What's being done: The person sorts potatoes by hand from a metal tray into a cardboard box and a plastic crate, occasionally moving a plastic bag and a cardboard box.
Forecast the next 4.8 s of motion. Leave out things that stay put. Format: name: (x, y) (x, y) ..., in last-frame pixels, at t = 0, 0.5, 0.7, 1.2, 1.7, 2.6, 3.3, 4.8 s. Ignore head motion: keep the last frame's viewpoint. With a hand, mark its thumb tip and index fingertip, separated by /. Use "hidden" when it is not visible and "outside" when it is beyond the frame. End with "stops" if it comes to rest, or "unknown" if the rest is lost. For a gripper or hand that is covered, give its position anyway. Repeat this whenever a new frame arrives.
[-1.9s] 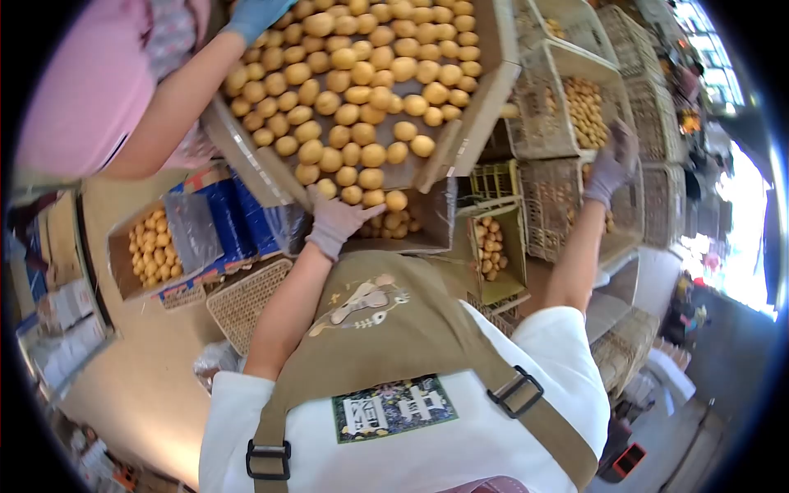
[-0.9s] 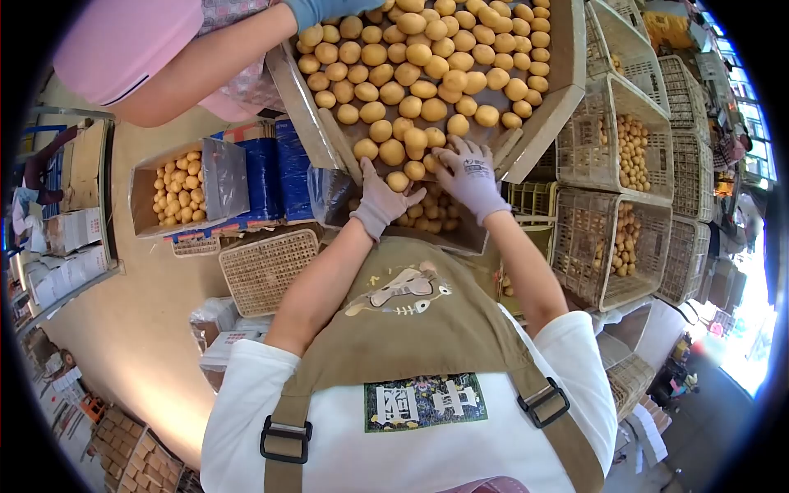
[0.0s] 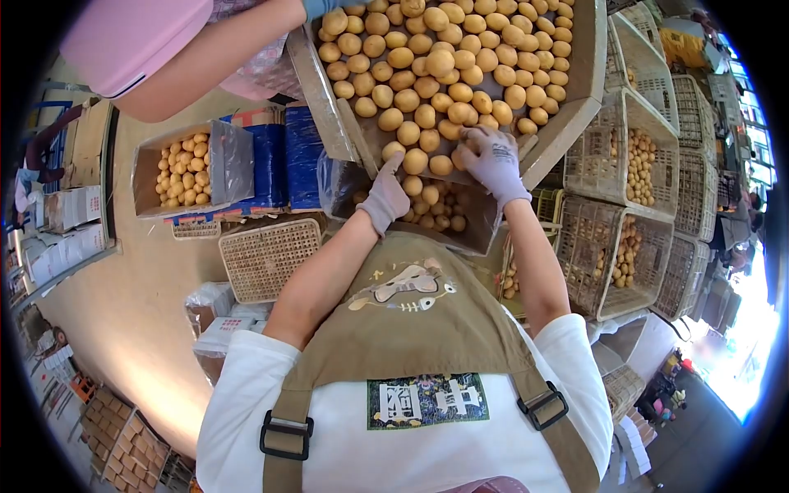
left hand: (394, 148)/(411, 152) (375, 144)/(414, 149) (375, 147)/(416, 148) (396, 152)/(415, 149) (391, 151)/(413, 147) (376, 144)/(418, 149) (390, 149)/(414, 146) (381, 149)/(407, 150)
right hand: (462, 151)/(463, 129) (442, 130)/(438, 105) (431, 163)/(418, 129) (438, 163)/(426, 132) (434, 146)/(432, 123) (601, 136)/(622, 125) (445, 186)/(438, 154) (439, 160)/(443, 127)

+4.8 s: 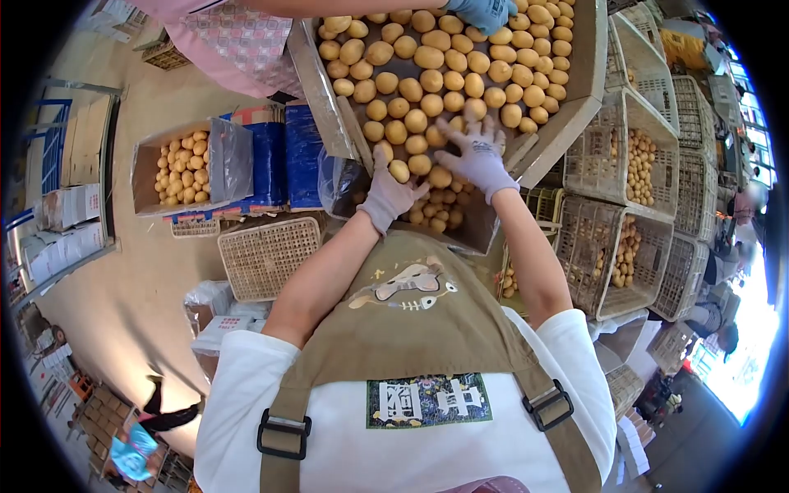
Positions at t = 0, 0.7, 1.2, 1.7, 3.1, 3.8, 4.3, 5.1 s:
yellow potato: hidden hidden hidden hidden (470, 59) (552, 207) hidden hidden
left hand: (380, 147)/(407, 148) (374, 145)/(409, 146) (384, 148)/(408, 152) (388, 151)/(402, 151) (379, 141)/(417, 144) (415, 156)/(417, 146) (388, 149)/(416, 152) (393, 158)/(408, 160)
right hand: (439, 158)/(443, 125) (455, 169)/(450, 134) (458, 136)/(463, 111) (456, 159)/(458, 130) (467, 63)/(465, 48) (541, 213)/(564, 202) (485, 153)/(496, 128) (432, 145)/(427, 111)

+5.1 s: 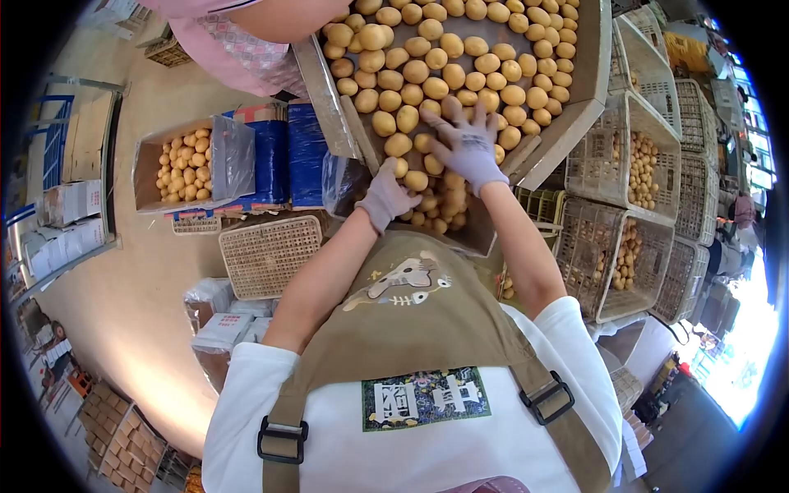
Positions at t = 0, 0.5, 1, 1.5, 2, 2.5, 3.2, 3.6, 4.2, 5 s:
yellow potato: hidden hidden hidden (527, 80) (522, 106) (539, 149) (743, 265) hidden hidden hidden
left hand: (396, 158)/(411, 160) (379, 141)/(416, 149) (373, 144)/(415, 150) (386, 147)/(414, 151) (376, 139)/(423, 142) (378, 138)/(422, 143) (378, 138)/(422, 141) (376, 142)/(414, 149) (401, 155)/(415, 158) (382, 143)/(418, 142)
right hand: (435, 145)/(430, 111) (452, 164)/(448, 142) (545, 138)/(550, 125) (508, 92)/(517, 79) (539, 108)/(523, 91) (563, 155)/(542, 131) (723, 220)/(748, 237) (477, 170)/(481, 141) (438, 154)/(437, 126) (427, 86)/(427, 68)

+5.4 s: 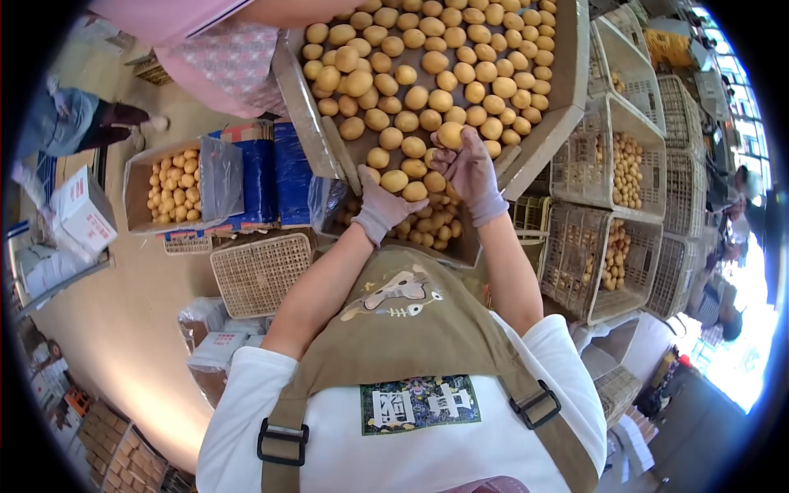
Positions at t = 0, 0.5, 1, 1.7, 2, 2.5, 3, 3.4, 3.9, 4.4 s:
yellow potato: (451, 136) (471, 149) hidden hidden hidden hidden hidden hidden hidden hidden
yellow potato: hidden hidden hidden hidden hidden (418, 110) (455, 154) (473, 168) (548, 274) hidden
left hand: (364, 161)/(406, 160) (365, 158)/(408, 157) (389, 173)/(396, 172) (362, 162)/(405, 163) (375, 169)/(402, 173) (360, 161)/(398, 167) (360, 159)/(405, 157) (359, 158)/(403, 159) (362, 160)/(401, 159) (395, 180)/(401, 174)
right hand: (466, 129)/(448, 129) (488, 149)/(478, 134) (426, 156)/(438, 123) (423, 200)/(419, 169) (400, 180)/(395, 152) (405, 134)/(406, 113) (472, 142)/(447, 143) (492, 158)/(469, 156) (542, 270)/(555, 265) (449, 150)/(463, 124)

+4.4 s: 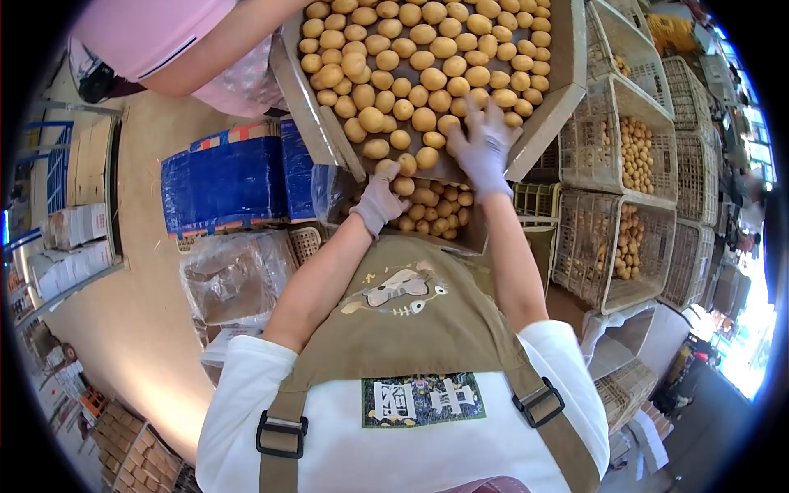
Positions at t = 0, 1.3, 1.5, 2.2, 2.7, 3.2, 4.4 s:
left hand: (397, 166)/(403, 161) (379, 149)/(402, 152) (364, 149)/(402, 148) (375, 150)/(395, 160) (394, 171)/(400, 163) (368, 151)/(392, 158) (365, 146)/(404, 146)
right hand: (447, 131)/(460, 105) (423, 156)/(413, 122) (426, 182)/(418, 144) (429, 122)/(435, 93) (426, 148)/(425, 120) (435, 141)/(438, 112) (422, 169)/(417, 134)

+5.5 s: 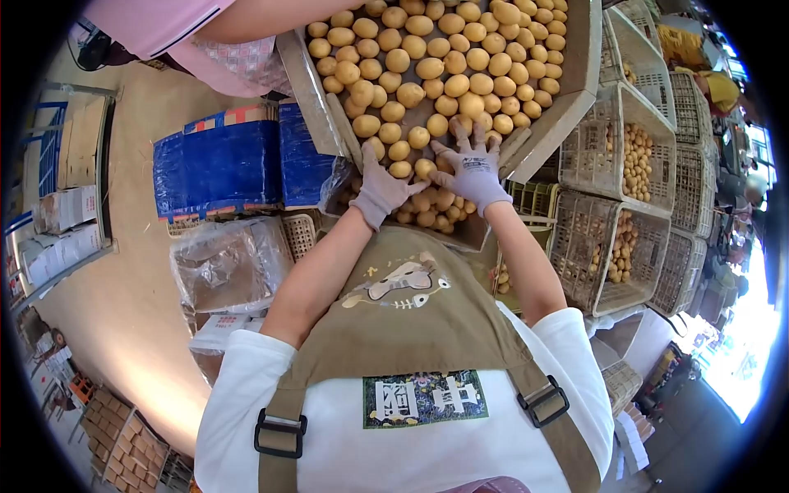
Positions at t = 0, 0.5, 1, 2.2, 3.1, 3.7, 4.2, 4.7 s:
yellow potato: (446, 106) (446, 106) (446, 102) (487, 144) hidden hidden hidden hidden
left hand: (367, 141)/(404, 140) (367, 140)/(404, 144) (371, 138)/(409, 142) (376, 138)/(417, 137) (377, 143)/(404, 148) (367, 140)/(407, 138) (378, 144)/(411, 145) (383, 135)/(399, 138)
right hand: (439, 172)/(437, 144) (440, 172)/(439, 146) (442, 95)/(442, 80) (491, 144)/(489, 128) (449, 145)/(451, 129) (423, 179)/(418, 143) (424, 177)/(416, 144) (440, 169)/(437, 134)

